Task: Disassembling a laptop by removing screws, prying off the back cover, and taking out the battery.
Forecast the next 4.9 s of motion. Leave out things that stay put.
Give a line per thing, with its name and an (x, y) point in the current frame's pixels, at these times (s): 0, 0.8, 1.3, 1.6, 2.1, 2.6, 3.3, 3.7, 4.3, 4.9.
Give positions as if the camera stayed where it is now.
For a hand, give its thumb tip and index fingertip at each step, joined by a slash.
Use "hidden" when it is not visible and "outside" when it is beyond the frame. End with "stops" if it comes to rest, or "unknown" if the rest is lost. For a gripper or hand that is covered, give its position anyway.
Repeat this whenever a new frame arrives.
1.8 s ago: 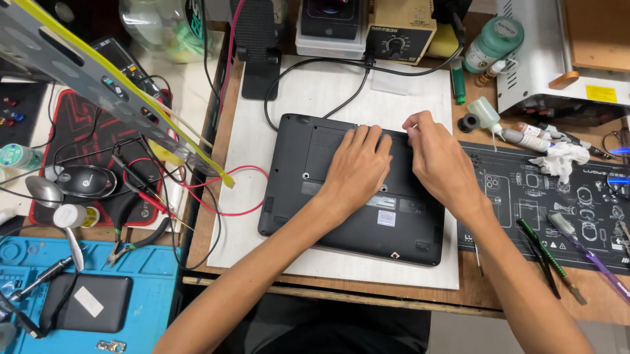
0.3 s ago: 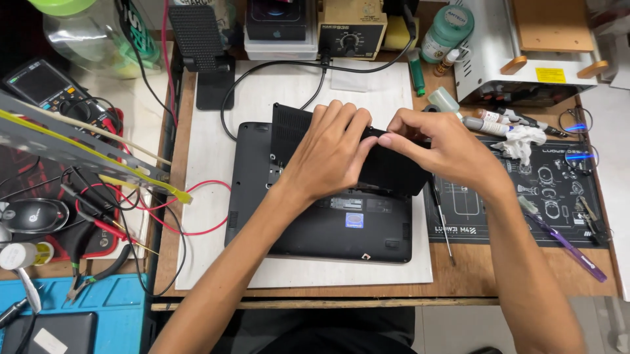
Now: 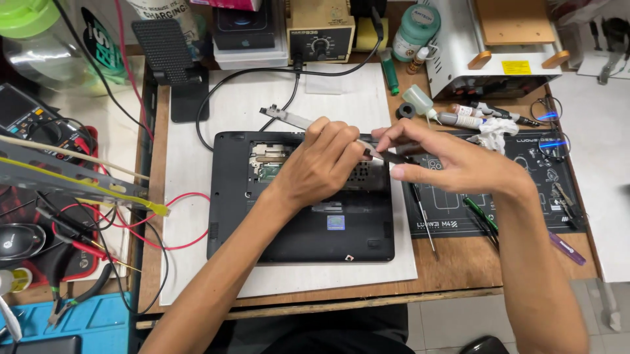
black foil-lined access panel: (340, 136) (415, 96) (471, 168) (499, 162) (516, 161) (522, 161) stops
black and red laptop: (301, 202) (301, 202) (301, 202) (301, 202) (301, 202) (306, 200) (303, 197) (309, 194) (350, 235) (310, 215)
black laptop bottom case: (301, 226) (301, 226) (301, 226) (301, 226) (301, 226) (308, 223) (303, 220) (319, 215) (371, 224) (320, 195)
black screwdriver with blue cap: (419, 206) (419, 206) (419, 206) (419, 206) (419, 206) (419, 206) (432, 204) (436, 201) (415, 151) (327, 117)
left hand: (366, 151)/(355, 155) (413, 119)/(438, 111) (425, 186)/(446, 149) (476, 191)/(481, 150) (489, 186)/(489, 149) (353, 146)/(350, 135) (355, 147)/(341, 139) (348, 125)/(333, 122) (280, 181)/(251, 181) (227, 241)/(223, 222)
right hand: (393, 172)/(376, 152) (442, 150)/(459, 110) (520, 200)/(508, 158) (560, 180)/(552, 141) (542, 181)/(547, 160) (414, 197)/(416, 171) (408, 195)/(404, 194) (405, 203)/(404, 194) (384, 163)/(384, 153) (296, 138)/(307, 138)

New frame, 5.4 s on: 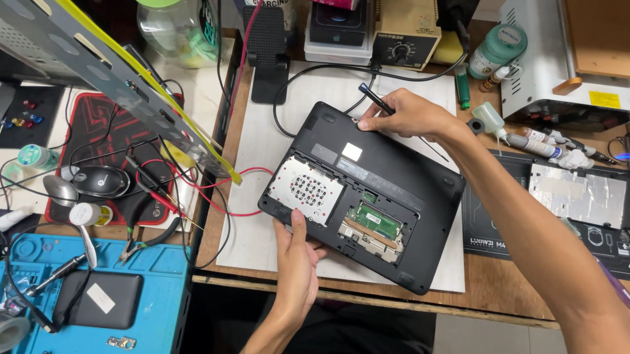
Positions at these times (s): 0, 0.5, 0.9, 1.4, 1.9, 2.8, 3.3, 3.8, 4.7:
black screwdriver with blue cap: (389, 109) (379, 109) (370, 116) (365, 110) (351, 74) (360, 75) (354, 70) (328, 38) (474, 179)
left hand: (295, 214)/(278, 206) (298, 232)/(295, 229) (287, 243)/(283, 224) (285, 253)/(275, 231) (310, 181)/(316, 150) (349, 99)/(361, 83) (349, 97)/(355, 108) (300, 62)/(316, 54) (319, 121)/(305, 112)
right hand: (359, 127)/(362, 129) (353, 126)/(360, 129) (349, 130)/(351, 129) (340, 113)/(356, 125) (362, 82)/(345, 60) (361, 75)/(384, 39) (344, 70)/(371, 36) (338, 34)/(352, 9) (439, 197)/(448, 166)

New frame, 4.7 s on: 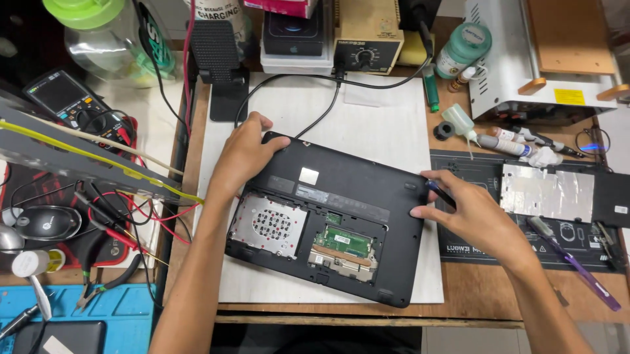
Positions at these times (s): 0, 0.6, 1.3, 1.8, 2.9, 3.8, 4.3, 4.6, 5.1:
black and red laptop: (328, 218) (304, 204) (306, 192) (302, 191) (287, 203) (287, 203) (303, 191) (301, 183) (295, 186)
black laptop bottom case: (333, 199) (321, 193) (326, 192) (321, 192) (309, 201) (309, 201) (320, 192) (318, 184) (313, 181)
black screwdriver with blue cap: (445, 197) (433, 236) (386, 266) (386, 266) (332, 206) (296, 196) (355, 165) (354, 161) (394, 215)
left hand: (285, 139)/(270, 129) (309, 106)/(302, 90) (357, 108)/(358, 103) (363, 126)/(365, 111) (296, 204)/(310, 182) (302, 221)/(308, 185) (314, 288)/(310, 221) (310, 281)/(307, 216) (349, 286)/(355, 219)
right hand: (414, 212)/(422, 177) (401, 252)/(405, 220) (355, 280)/(386, 264) (351, 281)/(382, 264) (328, 198)/(330, 178) (301, 182)/(317, 160) (329, 179)/(359, 151) (328, 174)/(359, 148) (398, 214)/(405, 199)

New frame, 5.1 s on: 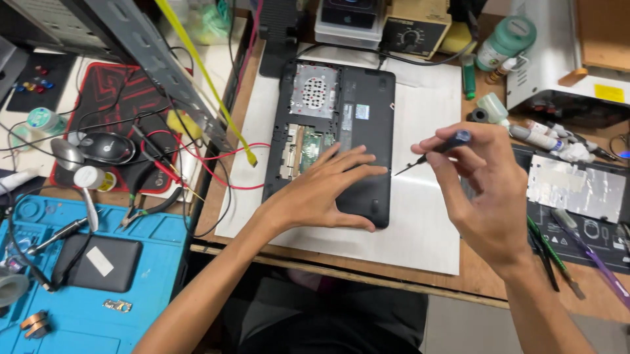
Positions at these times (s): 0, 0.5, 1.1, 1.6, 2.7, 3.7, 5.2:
black and red laptop: (331, 143) (332, 143) (332, 143) (332, 143) (332, 143) (332, 143) (321, 150)
black laptop bottom case: (349, 138) (352, 146) (352, 146) (352, 146) (352, 146) (352, 146) (341, 154)
black screwdriver with blue cap: (431, 154) (445, 200) (446, 209) (443, 189) (454, 178) outside (500, 203)
left hand: (374, 232)/(386, 174) (369, 191)/(407, 197) (415, 219)/(426, 223) (426, 212)/(418, 206) (420, 233)/(409, 192) (477, 152)/(478, 149) (293, 100)/(278, 116)
right hand: (434, 155)/(444, 138) (438, 205)/(475, 188) (439, 225)/(462, 213) (421, 222)/(454, 186) (431, 201)/(457, 172) outside (379, 193)/(383, 168)

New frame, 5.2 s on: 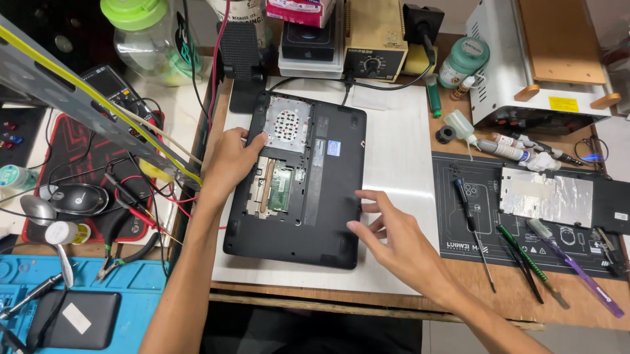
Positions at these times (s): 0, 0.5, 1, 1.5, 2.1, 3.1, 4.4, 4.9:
black and red laptop: (297, 179) (299, 181) (312, 157) (347, 140) (348, 148) (348, 179) (341, 174) (349, 130)
black laptop bottom case: (317, 182) (316, 191) (323, 177) (349, 170) (359, 176) (345, 192) (341, 191) (348, 163)
left hand: (264, 134)/(252, 149) (282, 124)/(262, 118) (339, 95)/(342, 72) (384, 101)/(414, 73) (378, 137)/(380, 102) (273, 189)/(229, 186) (276, 186)/(240, 187) (283, 135)/(237, 124)
right hand: (352, 224)/(356, 196) (333, 268)/(333, 237) (370, 213)/(376, 181) (413, 176)/(428, 159) (419, 177)/(450, 156) (452, 189)/(474, 190) (449, 180)/(476, 184) (446, 134)/(488, 123)

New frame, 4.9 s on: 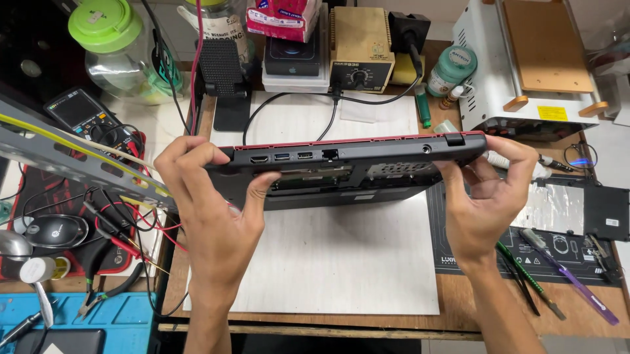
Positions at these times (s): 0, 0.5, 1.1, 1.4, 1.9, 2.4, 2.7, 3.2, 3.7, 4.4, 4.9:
black foil-lined access panel: (561, 207) (561, 207) (561, 207) (561, 207) (561, 207) (561, 207) (561, 207) (561, 207) (561, 207) (552, 204) (524, 187)
black and red laptop: (340, 167) (341, 162) (329, 203) (331, 213) (345, 189) stops
black laptop bottom case: (340, 192) (341, 188) (329, 215) (331, 222) (337, 216) (333, 209) (350, 231) (352, 225) (348, 225) (354, 225) (354, 225)
left hand: (270, 170)/(220, 160) (285, 153)/(224, 139) (291, 153)/(261, 136) (285, 162)/(264, 148) (280, 158)/(267, 148) (260, 138)/(238, 122) (287, 173)/(275, 153) (303, 170)/(288, 147) (444, 200)/(445, 179) (501, 189)/(503, 167) (422, 172)/(442, 172)
right hand: (440, 154)/(483, 143) (463, 137)/(472, 140) (409, 156)/(419, 149) (403, 165)/(407, 161) (409, 152)/(413, 154) (423, 155)/(418, 126) (437, 198)/(440, 172) (435, 198)/(442, 175) (472, 204)/(480, 185) (617, 213)/(621, 207) (597, 218)/(580, 199)

